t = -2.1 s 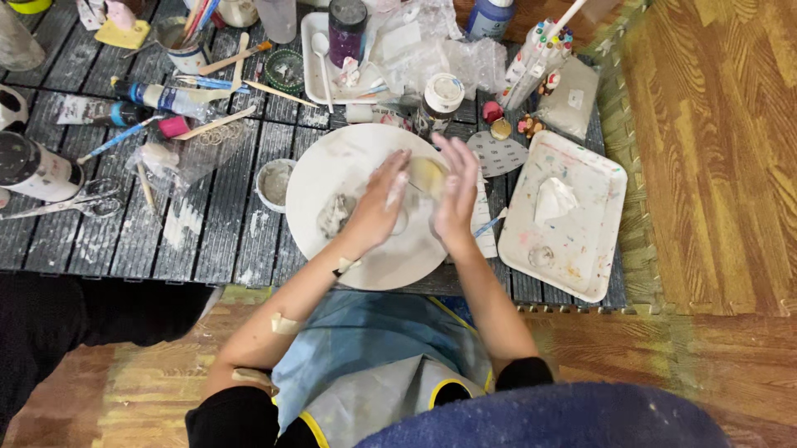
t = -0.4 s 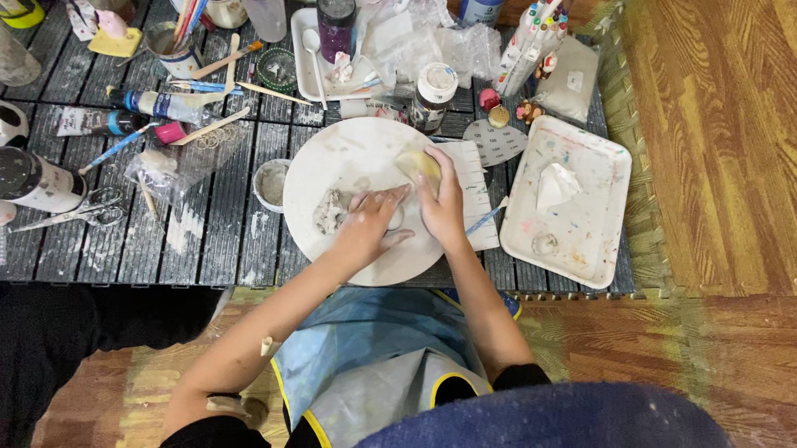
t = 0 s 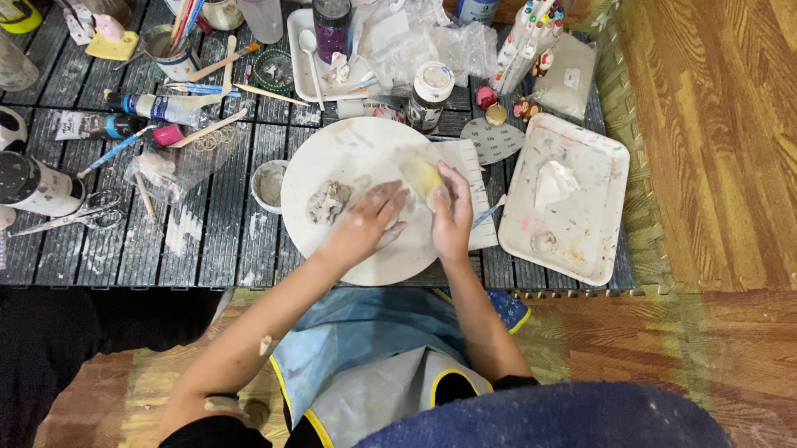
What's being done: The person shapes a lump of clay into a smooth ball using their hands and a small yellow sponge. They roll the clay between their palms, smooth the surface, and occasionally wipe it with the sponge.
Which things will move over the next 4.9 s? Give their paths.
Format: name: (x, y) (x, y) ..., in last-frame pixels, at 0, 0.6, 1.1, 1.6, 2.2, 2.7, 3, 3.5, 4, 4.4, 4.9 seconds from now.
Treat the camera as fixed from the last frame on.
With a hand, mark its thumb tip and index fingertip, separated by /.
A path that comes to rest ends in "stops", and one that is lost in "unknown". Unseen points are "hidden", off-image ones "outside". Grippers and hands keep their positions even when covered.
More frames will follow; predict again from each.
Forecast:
smooth gray clay ball: (381, 218) (365, 217) (370, 219) (371, 225) (369, 226) (375, 227) (369, 233) (365, 236) (335, 227) (331, 229) (337, 233)
small yellow sponge: (422, 177) (410, 199) stops
left hand: (403, 225)/(401, 194) (360, 244)/(334, 198) (369, 244)/(335, 197) (364, 244)/(354, 218) (373, 254)/(350, 209) (378, 248)/(363, 216) (383, 259)/(349, 216) (369, 256)/(349, 200) (362, 247)/(324, 210) (337, 255)/(307, 217) (344, 259)/(312, 218)
right hand: (438, 191)/(443, 169) (360, 240)/(370, 195) (373, 233)/(383, 189) (372, 231)/(377, 210) (392, 215)/(386, 194) (392, 211)/(386, 196) (390, 221)/(389, 202) (371, 262)/(369, 245) (377, 228)/(372, 216) (386, 219)/(381, 201) (352, 249)/(369, 194)

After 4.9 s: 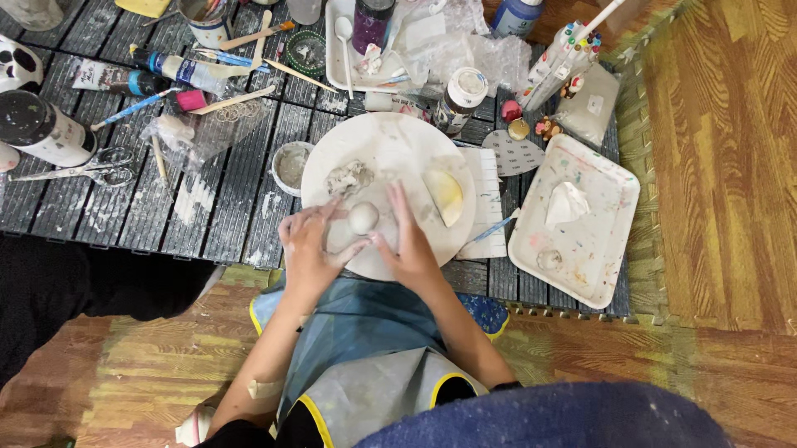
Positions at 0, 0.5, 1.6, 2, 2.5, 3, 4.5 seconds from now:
smooth gray clay ball: (364, 218) (372, 222) (407, 231) (407, 228) (405, 230) (415, 220) hidden
left hand: (367, 244)/(342, 200) (378, 247)/(362, 205) (360, 200)/(349, 169) (383, 247)/(374, 207) (413, 248)/(410, 205) (426, 249)/(415, 195) (454, 233)/(448, 193)
right hand: (376, 236)/(401, 183) (418, 215)/(425, 186) (412, 247)/(418, 202) (399, 247)/(410, 199) (452, 211)/(447, 184) (433, 191)/(393, 183) (468, 193)/(411, 174)

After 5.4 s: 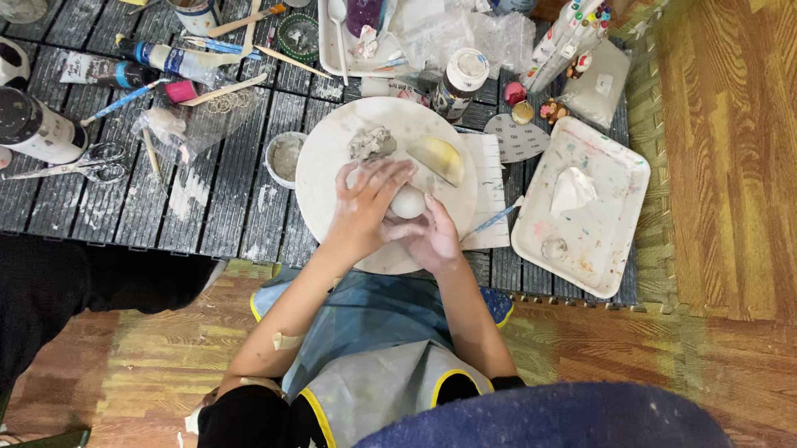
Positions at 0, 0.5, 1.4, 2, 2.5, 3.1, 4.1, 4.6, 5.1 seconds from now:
smooth gray clay ball: (407, 202) (413, 209) (419, 209) (418, 208) (411, 208) (370, 197) (361, 148) stops
left hand: (421, 232)/(408, 167) (415, 231)/(418, 189) (405, 243)/(391, 185) (406, 241)/(390, 183) (408, 241)/(402, 196) (387, 214)/(361, 174) (377, 169)/(354, 127) (373, 169)/(341, 123) (371, 170)/(348, 131)
right hand: (429, 192)/(394, 182) (430, 199)/(405, 186) (440, 190)/(423, 193) (442, 190)/(421, 191) (440, 189)/(407, 177) (396, 195)/(377, 173) (371, 118)/(339, 123) (373, 120)/(341, 128) (375, 118)/(344, 129)

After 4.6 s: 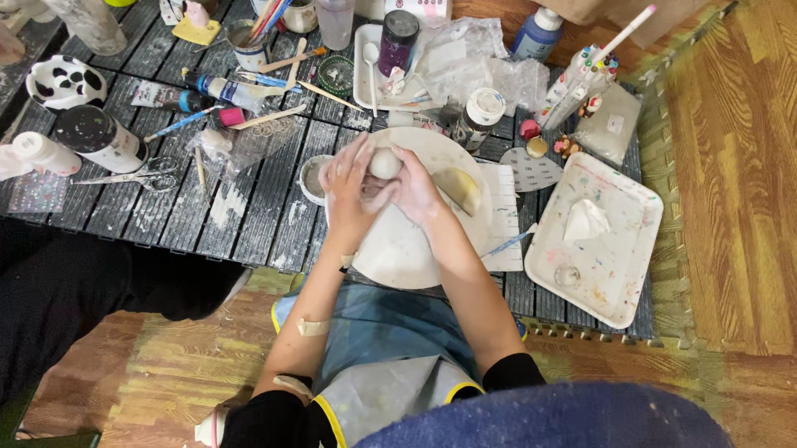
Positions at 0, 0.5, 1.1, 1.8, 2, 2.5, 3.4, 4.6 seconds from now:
smooth gray clay ball: (384, 163) (386, 165) (389, 168) (379, 173) (367, 165) (371, 169) (365, 166) (362, 172)
left hand: (397, 188)/(370, 145) (394, 189)/(376, 153) (395, 192)/(378, 153) (387, 190)/(368, 164) (382, 182)/(352, 156) (386, 184)/(359, 159) (382, 178)/(360, 148) (378, 183)/(356, 150)
right hand: (398, 145)/(369, 151) (401, 143)/(372, 152) (399, 145)/(372, 152) (389, 146)/(368, 144) (395, 145)/(370, 137) (384, 149)/(362, 148) (389, 154)/(368, 144) (377, 160)/(360, 150)

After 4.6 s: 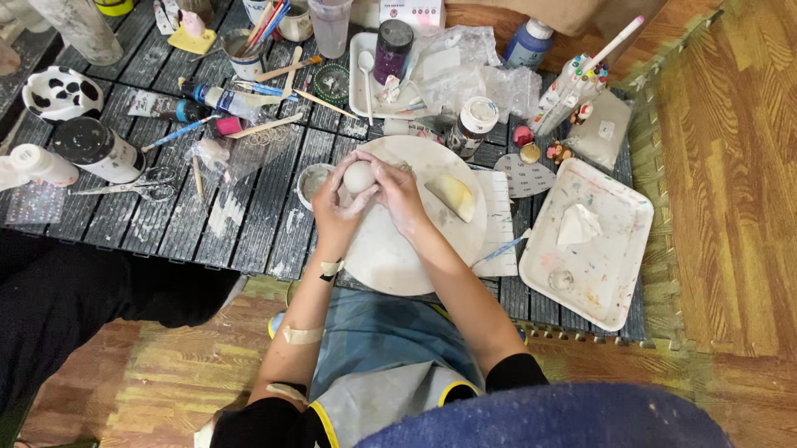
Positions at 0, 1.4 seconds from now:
right hand: (375, 165)/(358, 156) (393, 154)/(361, 146)

